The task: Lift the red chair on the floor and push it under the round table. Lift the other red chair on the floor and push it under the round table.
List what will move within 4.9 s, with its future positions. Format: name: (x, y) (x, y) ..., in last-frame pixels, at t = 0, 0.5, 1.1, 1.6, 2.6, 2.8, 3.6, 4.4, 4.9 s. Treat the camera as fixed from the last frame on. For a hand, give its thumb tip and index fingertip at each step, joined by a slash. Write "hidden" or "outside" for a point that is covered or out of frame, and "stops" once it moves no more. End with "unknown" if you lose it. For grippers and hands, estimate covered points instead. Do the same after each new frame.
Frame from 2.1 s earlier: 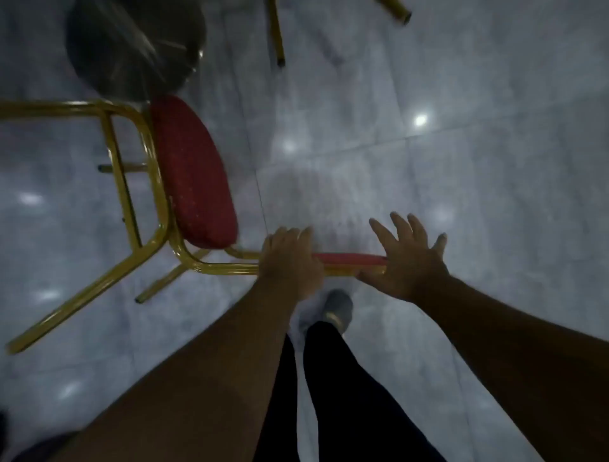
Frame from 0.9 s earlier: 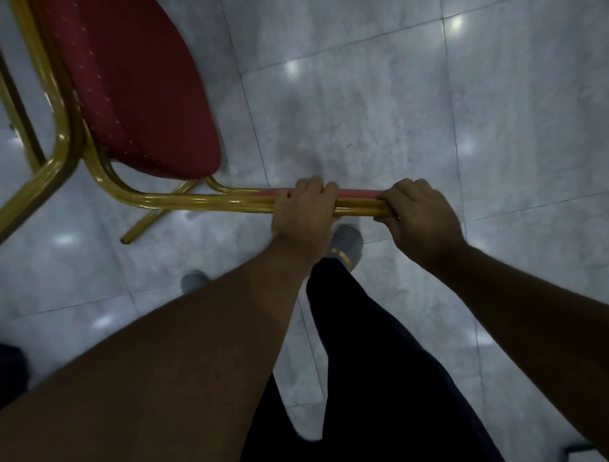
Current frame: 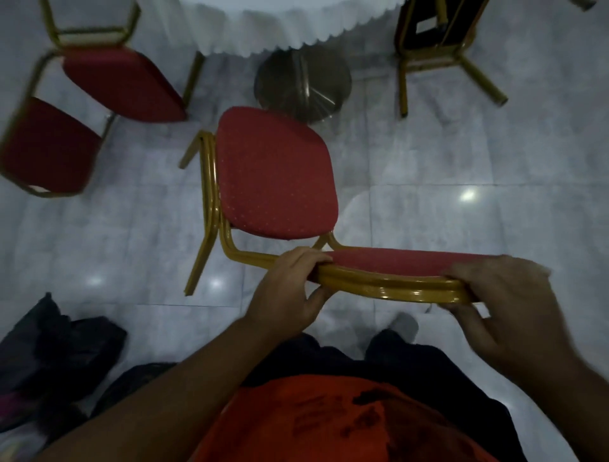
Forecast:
red chair with gold frame: (276, 181) (206, 218) (157, 179) (218, 147) (246, 107) (242, 102) (228, 86) (268, 125) (268, 125)
left hand: (338, 286)/(332, 260) (241, 361)/(217, 321) (164, 280)/(149, 265) (229, 278)/(223, 250) (227, 136)/(215, 150) (228, 130)/(214, 141) (271, 112)/(266, 126) outside outside
right hand: (444, 294)/(445, 275) (314, 343)/(317, 304) (192, 277)/(237, 257) (271, 264)/(291, 246) (269, 137)/(291, 149) (269, 128)/(294, 141) (312, 128)/(334, 147) outside outside

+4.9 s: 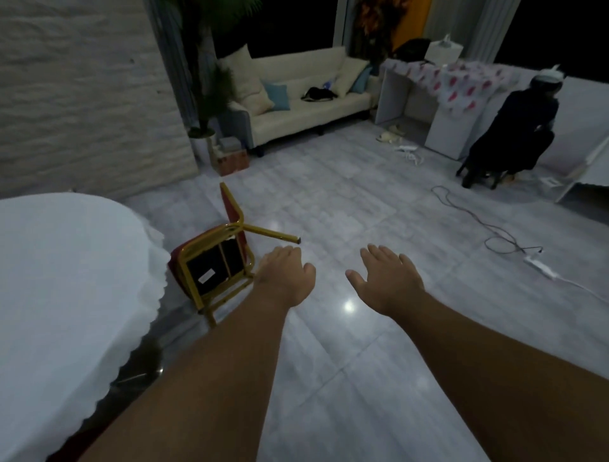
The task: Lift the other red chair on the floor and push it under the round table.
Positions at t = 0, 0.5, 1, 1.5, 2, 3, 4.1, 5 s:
red chair with gold frame: (215, 262) (215, 262) (215, 262) (215, 262) (215, 262) (215, 262) (213, 244) (256, 218)
left hand: (307, 263)/(294, 257) (345, 191)/(333, 191) (324, 149)/(314, 152) (303, 128)/(292, 132) (254, 126)/(245, 131) (229, 176)/(217, 184) (229, 169)/(226, 173) (279, 127)/(275, 131)
right hand: (350, 267)/(365, 244) (377, 181)/(381, 169) (344, 141)/(345, 135) (317, 119)/(314, 116) (263, 112)/(259, 110) (226, 171)/(212, 174) (226, 161)/(222, 165) (276, 124)/(270, 129)

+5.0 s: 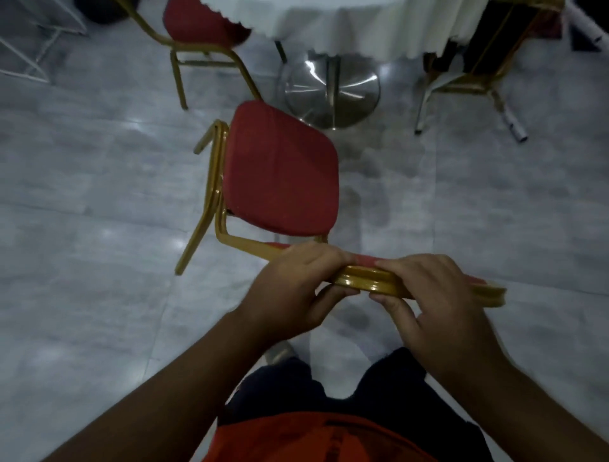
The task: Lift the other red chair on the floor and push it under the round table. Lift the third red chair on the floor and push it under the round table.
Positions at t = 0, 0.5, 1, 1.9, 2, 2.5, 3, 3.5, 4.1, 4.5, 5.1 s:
red chair with gold frame: (283, 176) (240, 178) (228, 176) (309, 137) (314, 125) (309, 103) (300, 99) (300, 95) (306, 125) stops
left hand: (353, 279)/(352, 260) (201, 298)/(195, 269) (208, 286)/(184, 260) (257, 148)/(254, 141) (262, 117)/(260, 109) (265, 85)/(264, 83) (250, 86)/(235, 91) (250, 78)/(241, 89) (565, 65)/(554, 78) outside outside
right hand: (377, 288)/(380, 264) (326, 312)/(319, 275) (253, 284)/(274, 275) (302, 147)/(316, 144) (308, 120)/(321, 116) (294, 93)/(307, 96) (284, 85)/(296, 99) (285, 80)/(300, 103) (587, 115)/(599, 114) outside outside

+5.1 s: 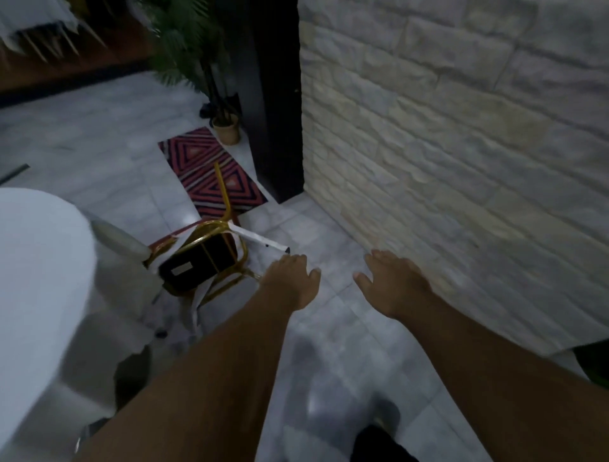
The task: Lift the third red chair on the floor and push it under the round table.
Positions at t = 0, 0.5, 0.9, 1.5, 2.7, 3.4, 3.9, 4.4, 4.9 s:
red chair with white-wrapped legs: (198, 259) (198, 259) (198, 259) (198, 259) (200, 258) (197, 252) (184, 239) (202, 239) (233, 266)
left hand: (315, 269)/(300, 261) (309, 177)/(292, 181) (272, 141)/(262, 150) (232, 121)/(226, 132) (225, 176)/(218, 183) (223, 170)/(218, 171) (214, 146)/(209, 147) (235, 123)/(228, 126) (292, 144)/(282, 145)
right hand: (357, 268)/(368, 249) (332, 168)/(333, 159) (297, 126)/(297, 121) (243, 109)/(238, 108) (225, 170)/(217, 173) (220, 162)/(218, 165) (212, 133)/(207, 138) (230, 116)/(226, 122) (292, 129)/(279, 139)

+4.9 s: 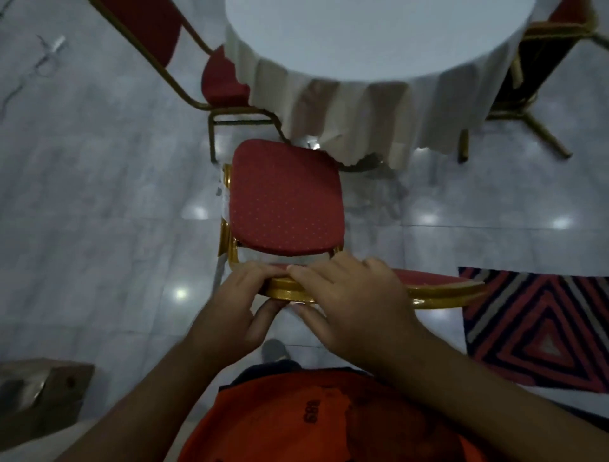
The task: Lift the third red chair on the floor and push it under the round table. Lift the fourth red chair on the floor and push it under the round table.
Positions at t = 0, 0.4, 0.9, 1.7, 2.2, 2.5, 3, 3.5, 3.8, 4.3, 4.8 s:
red chair with white-wrapped legs: (287, 200) (205, 213) (256, 194) (380, 153) (361, 138) (356, 138) (352, 136) (340, 128) (352, 128) (432, 130) hidden
left hand: (286, 296)/(289, 271) (221, 305)/(203, 287) (274, 276)/(255, 266) (401, 217)/(371, 215) (363, 181)/(340, 183) (358, 171)/(336, 177) (362, 163)/(342, 171) (364, 165)/(351, 170) (404, 150)/(391, 163) outside outside
right hand: (296, 305)/(296, 268) (267, 309)/(282, 290) (317, 274)/(325, 256) (422, 203)/(433, 212) (399, 165)/(407, 185) (399, 157)/(403, 180) (403, 161)/(409, 175) (407, 156)/(406, 176) (427, 164)/(418, 172) outside outside

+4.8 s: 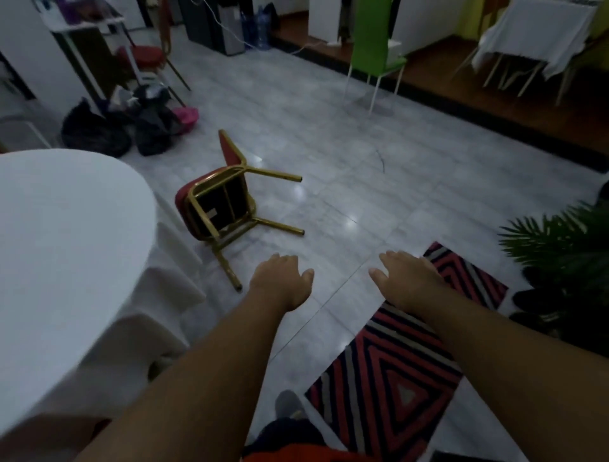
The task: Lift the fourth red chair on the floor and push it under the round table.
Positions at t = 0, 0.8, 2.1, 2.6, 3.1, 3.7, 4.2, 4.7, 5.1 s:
red chair with gold frame: (217, 203) (217, 203) (217, 203) (217, 203) (217, 203) (227, 206) (226, 203) (217, 190) (221, 170)
left hand: (310, 268)/(291, 254) (356, 133)/(341, 135) (280, 66)/(270, 74) (236, 78)/(232, 89) (209, 91)/(207, 102) (226, 134)/(223, 143) (224, 134)/(221, 138) (223, 113)/(219, 116) (235, 89)/(231, 90)
right hand: (372, 265)/(381, 251) (393, 130)/(398, 127) (294, 62)/(291, 63) (241, 65)/(235, 68) (221, 90)/(215, 96) (226, 135)/(220, 139) (224, 134)/(220, 135) (220, 108)/(215, 112) (226, 73)/(222, 77)

